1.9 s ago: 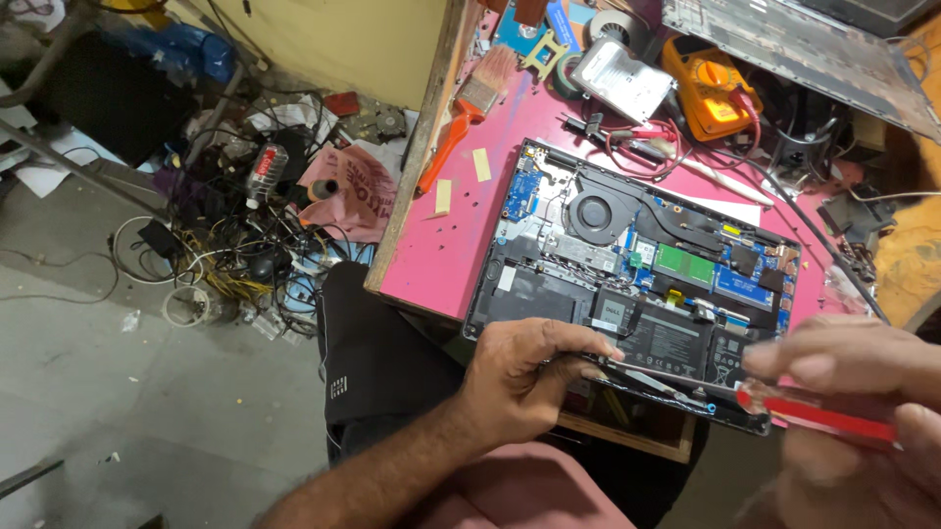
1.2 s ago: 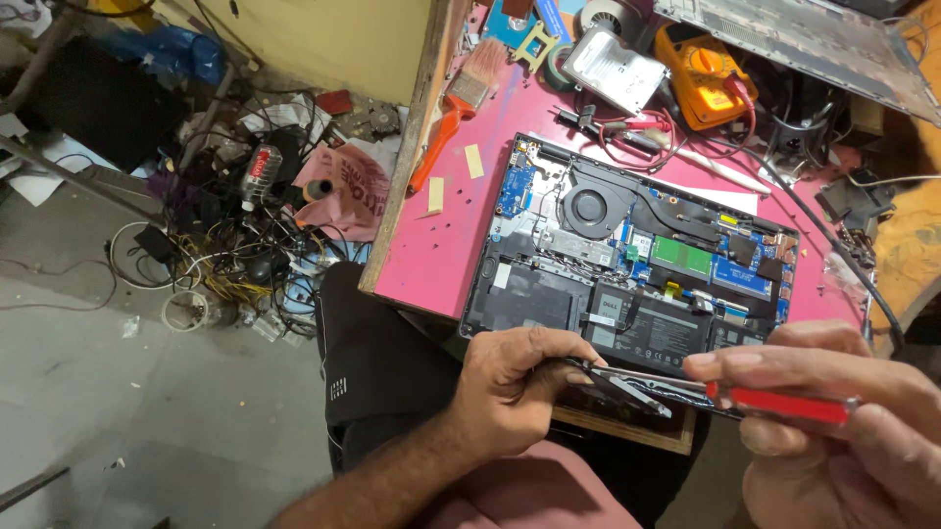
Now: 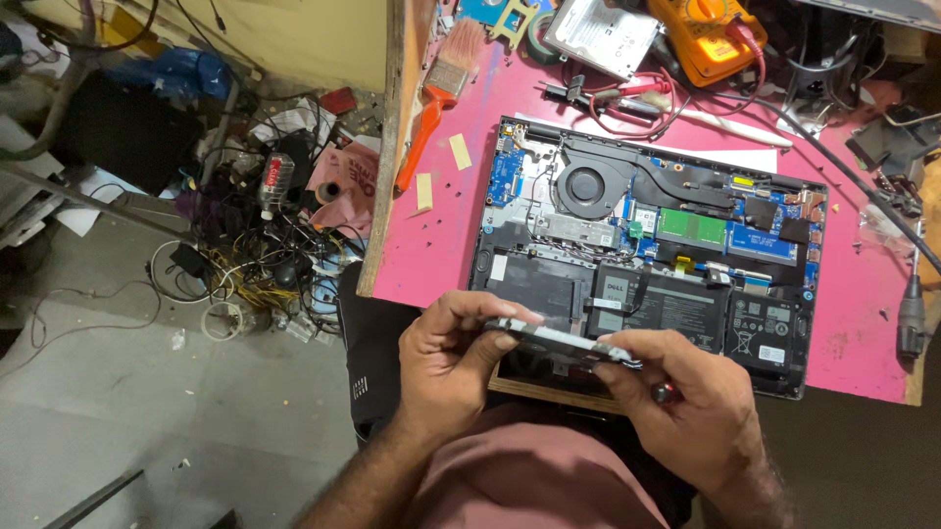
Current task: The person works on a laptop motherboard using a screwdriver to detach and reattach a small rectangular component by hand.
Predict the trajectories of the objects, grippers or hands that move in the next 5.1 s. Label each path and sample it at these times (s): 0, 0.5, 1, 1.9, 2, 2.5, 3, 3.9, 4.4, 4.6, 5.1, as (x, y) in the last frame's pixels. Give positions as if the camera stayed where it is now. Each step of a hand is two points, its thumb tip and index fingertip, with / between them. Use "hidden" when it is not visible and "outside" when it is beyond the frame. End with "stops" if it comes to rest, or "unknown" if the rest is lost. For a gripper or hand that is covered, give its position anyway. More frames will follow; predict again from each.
red-handled screwdriver: (665, 392) (693, 354) (648, 424) (635, 455) (630, 454) (564, 452) (539, 374) (489, 207) (573, 416) (616, 425) (673, 430)
laptop hard drive in metal bracket: (563, 342) (576, 340) (564, 381) (517, 361) (522, 365) (478, 399) (436, 388) (416, 396) (452, 380) (503, 367) (576, 350)
left hand: (512, 333)/(506, 313) (504, 345)/(515, 285) (541, 405)/(561, 360) (541, 423)/(553, 388) (533, 422)/(548, 387) (457, 433)/(461, 396) (411, 420)/(418, 386) (420, 419)/(404, 397) (456, 406)/(450, 385) (500, 408)/(508, 372) (571, 394)/(593, 357)
right hand: (605, 372)/(615, 339) (637, 344)/(632, 324) (583, 392)/(586, 371) (569, 395)/(578, 382) (568, 397)/(575, 382) (510, 412)/(502, 398) (505, 340)/(489, 334) (471, 208)/(479, 200) (529, 368)/(515, 356) (563, 372)/(559, 362) (628, 364)/(629, 355)

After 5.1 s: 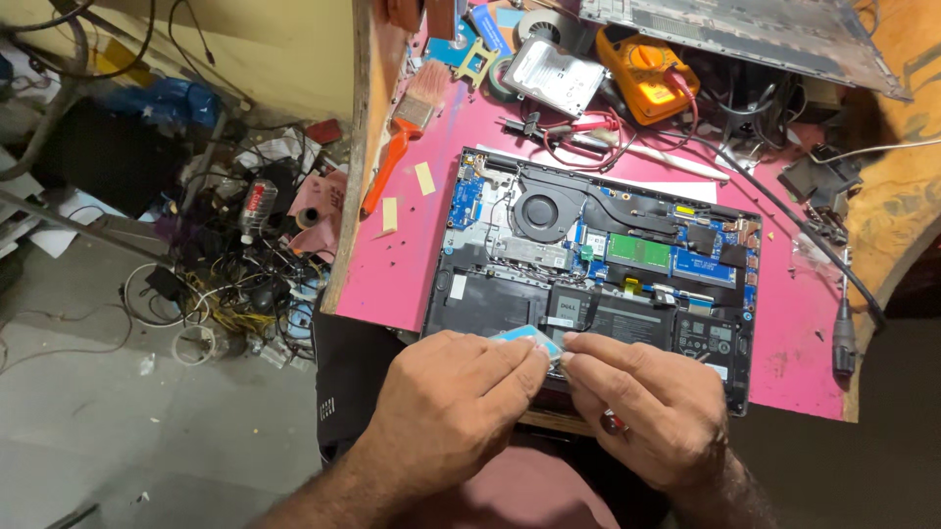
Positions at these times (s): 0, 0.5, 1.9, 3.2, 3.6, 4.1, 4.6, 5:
red-handled screwdriver: (615, 423) (603, 427) (594, 436) (561, 469) (574, 456) (591, 451) (582, 466) (577, 466)
laptop hard drive in metal bracket: (526, 348) (542, 363) (513, 406) (482, 468) (479, 468) (481, 465) (494, 465) (493, 467)
left hand: (521, 391)/(540, 353) (522, 394)/(532, 372) (491, 430)/(493, 415) (475, 479)/(478, 459) (480, 479)/(478, 453) (482, 483)/(482, 457) stops
right hand: (576, 363)/(574, 352) (574, 374)/(565, 356) (572, 421)/(541, 403) (532, 471)/(521, 460) (527, 468)/(515, 446) (548, 453)/(543, 452) (534, 465)/(529, 453) (521, 471)/(515, 448)

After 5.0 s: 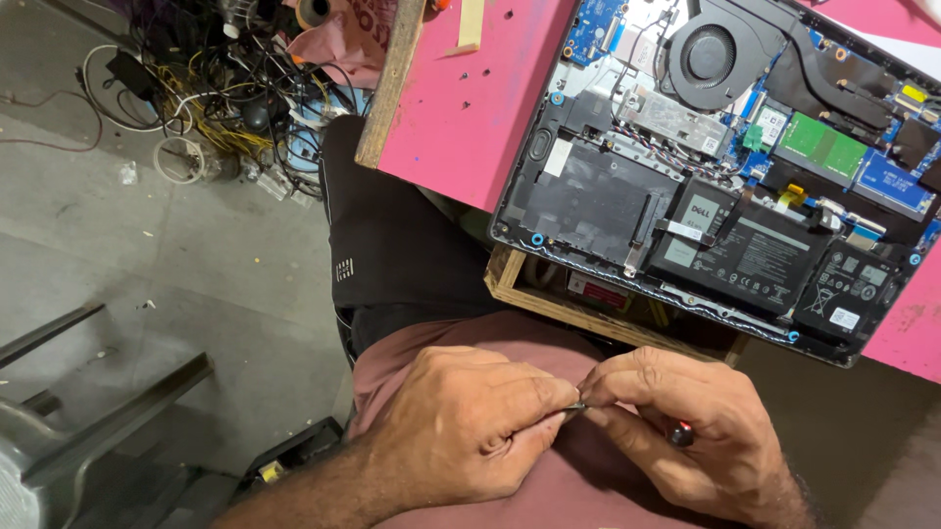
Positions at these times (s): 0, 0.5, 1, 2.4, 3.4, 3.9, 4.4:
red-handled screwdriver: (678, 431) (679, 429) (677, 419) (701, 429) (705, 458) (691, 444) (687, 433)
laptop hard drive in metal bracket: (565, 410) (553, 411) (550, 410) (561, 416) (570, 426) stops
left hand: (550, 428)/(565, 402) (556, 431)/(555, 405) (556, 427)/(554, 403) (558, 435)/(558, 414) (562, 445)/(563, 425) stops
right hand: (596, 415)/(596, 392) (605, 421)/(596, 396) (599, 418)/(589, 394) (617, 428)/(611, 410) (616, 449)/(614, 427) (603, 443)/(602, 418) (605, 440)/(603, 421)

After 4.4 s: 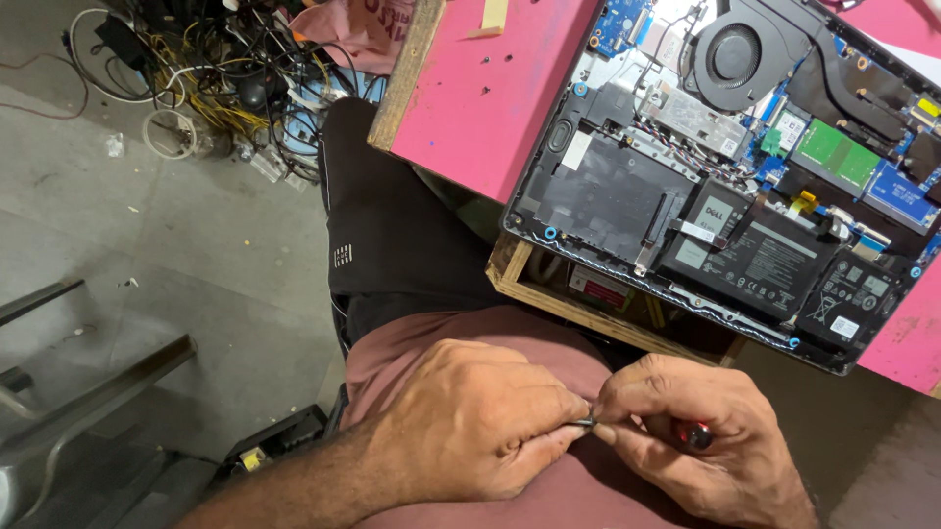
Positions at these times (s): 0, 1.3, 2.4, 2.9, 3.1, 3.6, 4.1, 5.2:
red-handled screwdriver: (694, 433) (662, 432) (690, 405) (692, 405) (693, 405) (693, 411) (682, 426) outside
laptop hard drive in metal bracket: (575, 423) (550, 388) (578, 393) (578, 393) (577, 394) (574, 388) (569, 380) (435, 341)
left hand: (574, 443)/(571, 420) (561, 401)/(563, 380) (567, 411)/(574, 384) (563, 415)/(574, 383) (562, 416)/(574, 385) (563, 409)/(575, 376) (555, 400)/(567, 365) (452, 335)/(443, 311)
right hand: (609, 436)/(609, 417) (614, 395)/(601, 386) (606, 413)/(606, 384) (602, 411)/(607, 383) (603, 413)/(606, 382) (599, 409)/(601, 379) (594, 395)/(597, 366) outside

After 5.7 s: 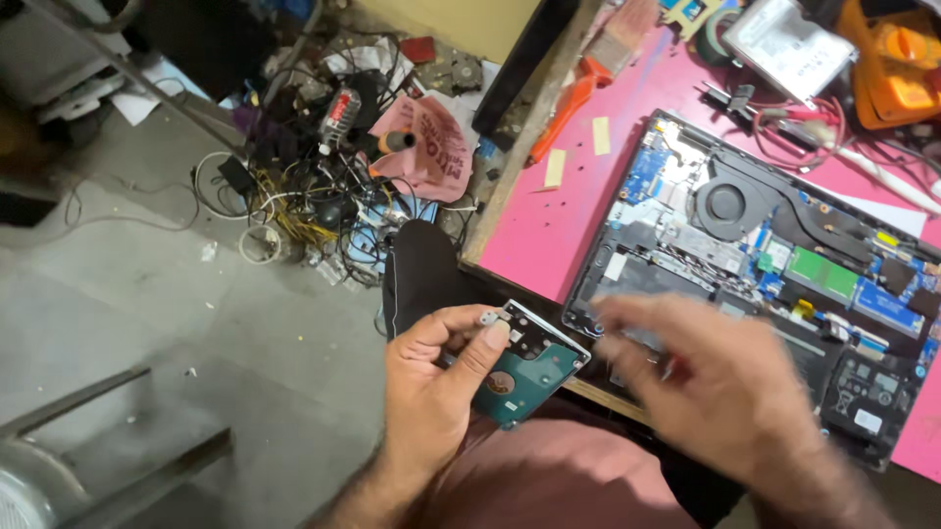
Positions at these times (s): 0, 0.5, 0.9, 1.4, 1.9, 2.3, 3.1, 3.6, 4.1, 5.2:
red-handled screwdriver: (676, 367) (670, 421) (715, 444) (666, 460) (775, 424) (758, 411) (762, 411) (752, 402) (745, 407) (687, 423)
laptop hard drive in metal bracket: (525, 364) (555, 357) (588, 365) (570, 411) (586, 447) (584, 451) (587, 453) (581, 450) (585, 455) (583, 391)
left hand: (497, 334)/(502, 320) (531, 343)/(532, 325) (556, 363)/(550, 340) (573, 409)/(580, 377) (573, 418)/(581, 403) (573, 424)/(584, 412) (575, 424)/(586, 412) (575, 422)/(585, 409) (578, 427)/(587, 417) (555, 379)/(556, 340)
right hand: (615, 347)/(613, 299) (596, 395)/(613, 368) (640, 398)/(665, 349) (618, 438)/(611, 367) (822, 430)/(885, 378) (781, 404)/(850, 363) (787, 410)/(856, 373) (787, 409)/(832, 368) (763, 406)/(814, 384) (633, 421)/(633, 411)

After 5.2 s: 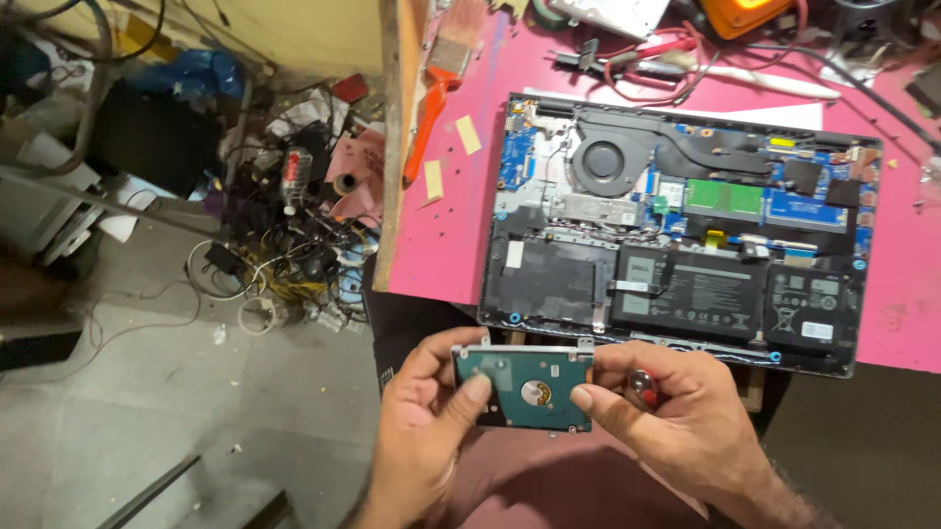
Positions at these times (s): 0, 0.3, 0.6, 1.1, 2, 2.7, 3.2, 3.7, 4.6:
red-handled screwdriver: (641, 388) (671, 468) (683, 462) (664, 449) (672, 438) (680, 447) (703, 386) (663, 316) (674, 301)
laptop hard drive in metal bracket: (525, 388) (549, 421) (577, 384) (569, 358) (513, 341) (563, 389) (554, 356) (512, 303) (491, 297)
left hand: (485, 387)/(483, 348) (500, 429)/(508, 403) (523, 411)/(539, 387) (521, 415)/(472, 309) (478, 347)/(473, 311) (504, 387)/(497, 361) (520, 347)/(522, 315) (491, 306)/(486, 273) (467, 300)/(460, 271)
right hand: (587, 402)/(588, 391) (620, 432)/(619, 404) (634, 443)/(638, 402) (628, 396)/(640, 390) (625, 397)/(643, 375) (627, 407)/(622, 363) (621, 371)/(630, 361) (617, 313)/(626, 277) (616, 314)/(625, 262)

